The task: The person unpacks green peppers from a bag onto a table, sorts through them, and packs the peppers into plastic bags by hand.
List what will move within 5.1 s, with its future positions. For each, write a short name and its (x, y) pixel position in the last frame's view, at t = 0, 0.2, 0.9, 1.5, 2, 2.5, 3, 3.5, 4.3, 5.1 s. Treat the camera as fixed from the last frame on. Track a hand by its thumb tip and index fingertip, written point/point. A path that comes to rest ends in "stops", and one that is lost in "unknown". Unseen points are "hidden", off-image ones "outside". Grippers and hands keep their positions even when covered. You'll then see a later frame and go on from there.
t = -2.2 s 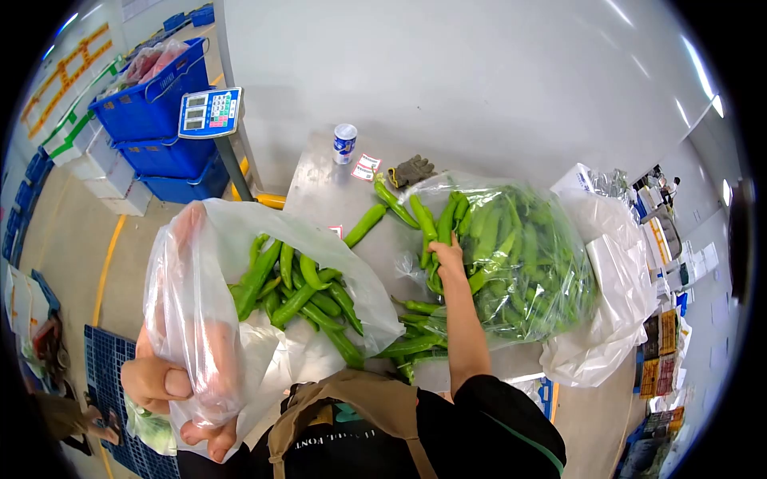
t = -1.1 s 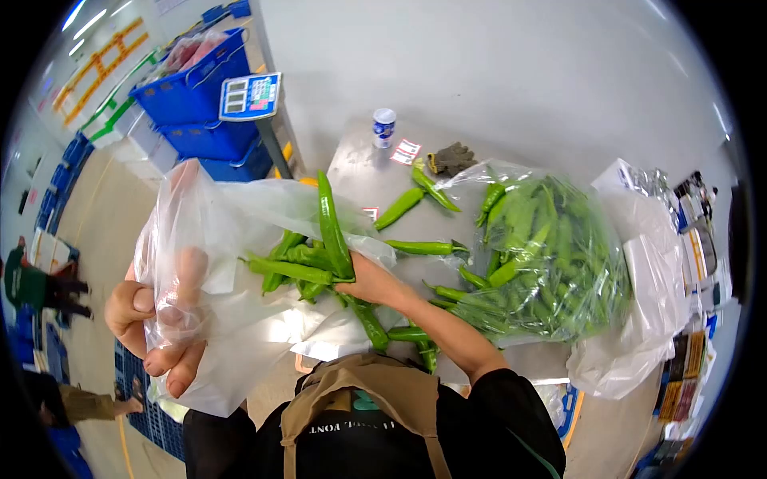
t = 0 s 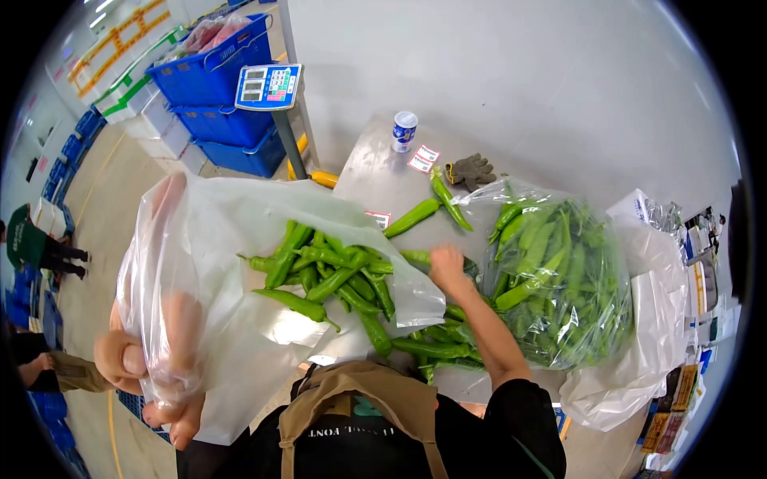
translucent white plastic bag: (270, 287) (279, 283) (265, 275) (278, 275) (334, 241) (350, 271) (351, 286) (360, 297) (360, 305) (360, 305)
green pepper: (411, 218) (403, 222) (424, 204) hidden hidden hidden hidden hidden hidden hidden
bunch of green peppers: (434, 345) (434, 345) (434, 345) (434, 345) (434, 345) (434, 345) (449, 343) (434, 352) (449, 376) (464, 335)
left hand: (140, 332)/(192, 256) (147, 326)/(204, 249) (136, 316)/(202, 218) (160, 328)/(251, 206) (204, 333)/(273, 286) (256, 306)/(306, 242) (258, 338)/(252, 281) (296, 374)/(266, 334) (447, 371)/(438, 354) (410, 303)/(427, 294)
right hand: (435, 265)/(432, 252) (417, 226)/(406, 211) (441, 219)/(449, 207) (333, 265)/(326, 224) (417, 198)/(409, 170) (470, 327)/(470, 317) (466, 363)/(465, 336) (442, 353)/(437, 322) (449, 374)/(442, 348) (418, 294)/(408, 284)

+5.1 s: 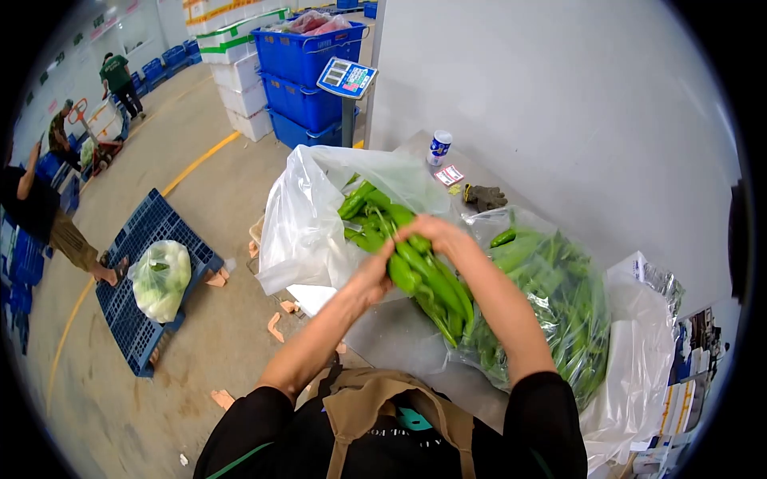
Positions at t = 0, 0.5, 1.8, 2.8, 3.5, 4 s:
translucent white plastic bag: (348, 216) (376, 246) (383, 214) (355, 212) (381, 227) (374, 230)
bunch of green peppers: (422, 273) (393, 226) (393, 226) hidden hidden hidden
green pepper: hidden (430, 311) (419, 255) hidden hidden hidden
long light green pepper: (488, 282) (488, 282) (491, 270) (340, 204) (391, 219) (391, 219)
left hand: (388, 237)/(405, 242) (369, 287)/(363, 275) (432, 260)/(433, 246) (276, 148)/(275, 147) (334, 174)/(333, 170) (444, 292)/(443, 287)
right hand: (397, 235)/(393, 230) (444, 233)/(442, 217) (486, 285)/(479, 262) (373, 255)/(376, 214) (421, 199)/(418, 191) (482, 345)/(482, 333)

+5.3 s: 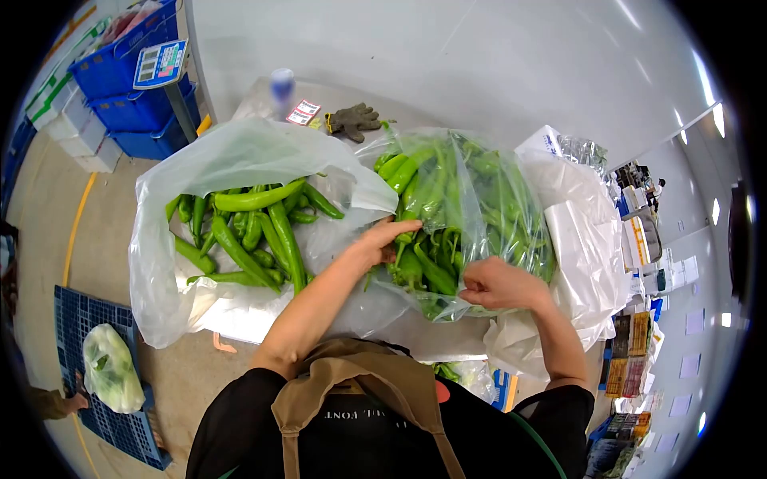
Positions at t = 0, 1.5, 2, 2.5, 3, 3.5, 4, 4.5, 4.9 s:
translucent white plastic bag: (252, 228) (252, 228) (252, 228) (230, 205) (217, 205) (227, 214) (226, 221) (232, 232) (235, 224)
clear bulk bag of green peppers: (461, 218) (453, 224) (453, 224) (453, 224) (453, 224) (452, 221) (433, 228) stops
bunch of green peppers: (413, 257) (345, 298) (252, 311) (228, 198) (197, 219) hidden hidden hidden hidden
bunch of green peppers: hidden hidden hidden hidden hidden (390, 179) (380, 190) (385, 187) (398, 136)
left hand: (420, 224)/(414, 223) (322, 346)/(323, 285) (259, 335)/(268, 313) (186, 196)/(201, 195) (136, 185)/(135, 174) (117, 187)/(143, 167) (163, 171)/(183, 165) (201, 198)/(194, 190) (233, 132)/(251, 132)
right hand: (470, 296)/(477, 289) (340, 349)/(325, 328) (266, 340)/(251, 331) (267, 116)/(271, 116) (233, 134)/(230, 131) (425, 258)/(425, 263) (415, 201)/(368, 184) (396, 197)/(369, 197) (405, 187)/(392, 146)

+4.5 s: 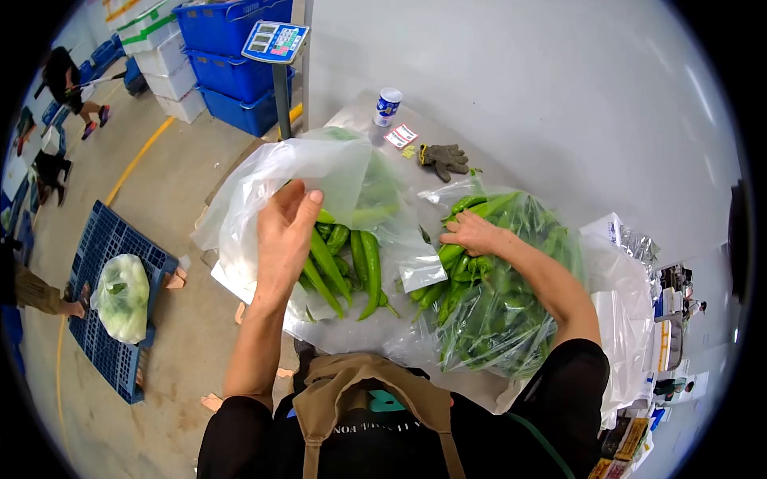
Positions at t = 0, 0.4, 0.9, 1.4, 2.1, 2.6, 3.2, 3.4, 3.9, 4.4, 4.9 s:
translucent white plastic bag: (318, 228) (319, 221) (313, 207) (332, 217) (317, 208) (317, 208) (317, 208) (317, 208) (317, 208) (305, 200) (304, 203)
clear bulk bag of green peppers: (506, 281) (506, 281) (506, 281) (506, 281) (523, 285) (513, 284) (508, 287) stops
bunch of green peppers: (465, 234) (508, 199) (369, 201) (368, 203) hidden hidden hidden hidden hidden hidden hidden
bunch of green peppers: hidden hidden hidden hidden (474, 240) (483, 246) (466, 225) (465, 208) (426, 239) (330, 180) (330, 172)
green pepper with an orange tip: hidden hidden hidden hidden hidden hidden (471, 253) (472, 213) (436, 241) (412, 230) (391, 220)
left hand: (321, 191)/(306, 178) (359, 140)/(370, 144) (367, 97)/(369, 113) (369, 127)/(373, 120) (469, 246)/(454, 254) (485, 246)/(477, 254) (462, 204)/(472, 219) (458, 179)/(468, 202) (403, 205)/(419, 238) (279, 176)/(296, 176) (294, 188)/(285, 173)
right hand: (469, 245)/(446, 237) (493, 242)/(493, 203) (361, 189)/(359, 183) (435, 313)/(425, 301) (459, 283)/(456, 272) (511, 278)/(496, 237) (478, 241)/(474, 203) (480, 224)/(479, 188) (436, 245)/(432, 215) (334, 154)/(347, 148) (346, 181)/(346, 168)

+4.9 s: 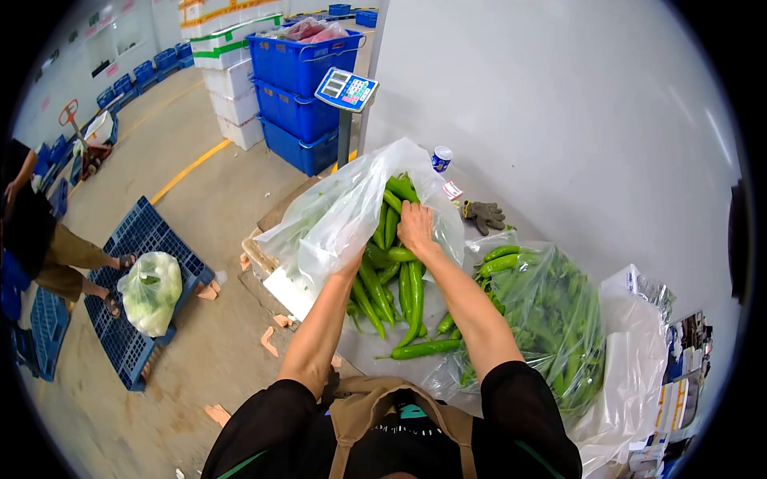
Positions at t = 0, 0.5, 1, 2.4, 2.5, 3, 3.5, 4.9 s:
green pepper with an orange tip: (444, 250) (428, 243) (476, 329) (446, 454) (446, 454) (465, 444) (456, 353) (401, 218)
left hand: (365, 216)/(359, 202) (398, 234)/(393, 218) (479, 318)/(487, 299) (439, 453)/(444, 444) (440, 453)/(444, 444) (461, 449)/(464, 450) (459, 313)/(468, 325) (494, 335)/(495, 305)
right hand: (404, 220)/(405, 209) (435, 271)/(436, 257) (462, 354)/(481, 345) (441, 458)/(447, 456) (443, 458)/(448, 457) outside (475, 458)/(486, 451) (513, 327)/(513, 318)

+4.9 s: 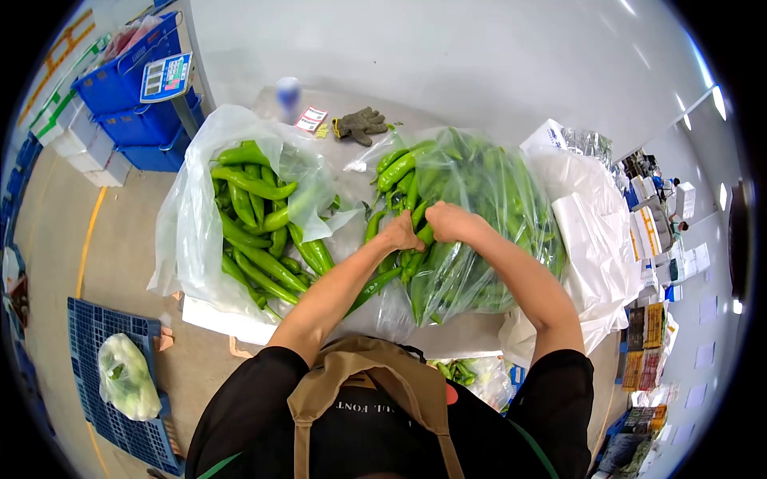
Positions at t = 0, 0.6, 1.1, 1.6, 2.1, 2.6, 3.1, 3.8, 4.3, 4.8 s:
translucent white plastic bag: (246, 216) (246, 216) (226, 229) (234, 232) (238, 224) (228, 229) (201, 266) (216, 249) (232, 245) (217, 246)
bunch of green peppers: (416, 234) (366, 237) (215, 219) (225, 221) (225, 221) hidden hidden hidden hidden hidden
dark green pepper: (374, 286) (374, 286) (374, 286) (374, 286) (330, 293) hidden hidden hidden hidden hidden
green pepper: hidden hidden (340, 265) (340, 265) (340, 265) hidden hidden (213, 271) hidden hidden
left hand: (422, 250)/(410, 216) (371, 257)/(364, 209) (136, 219)/(154, 204) (226, 264)/(216, 248) (319, 324)/(313, 306) (238, 272)/(236, 273) (191, 328)/(154, 324) (180, 325)/(170, 306) (205, 323)/(199, 301) (190, 330)/(179, 308)
right hand: (438, 238)/(434, 227) (395, 245)/(354, 203) (217, 211)/(218, 178) (244, 217)/(238, 222) (388, 233)/(363, 231) (396, 246)/(376, 241) (390, 238)/(370, 228) (207, 281)/(201, 276) (430, 266)/(402, 244) (420, 256)/(383, 254)

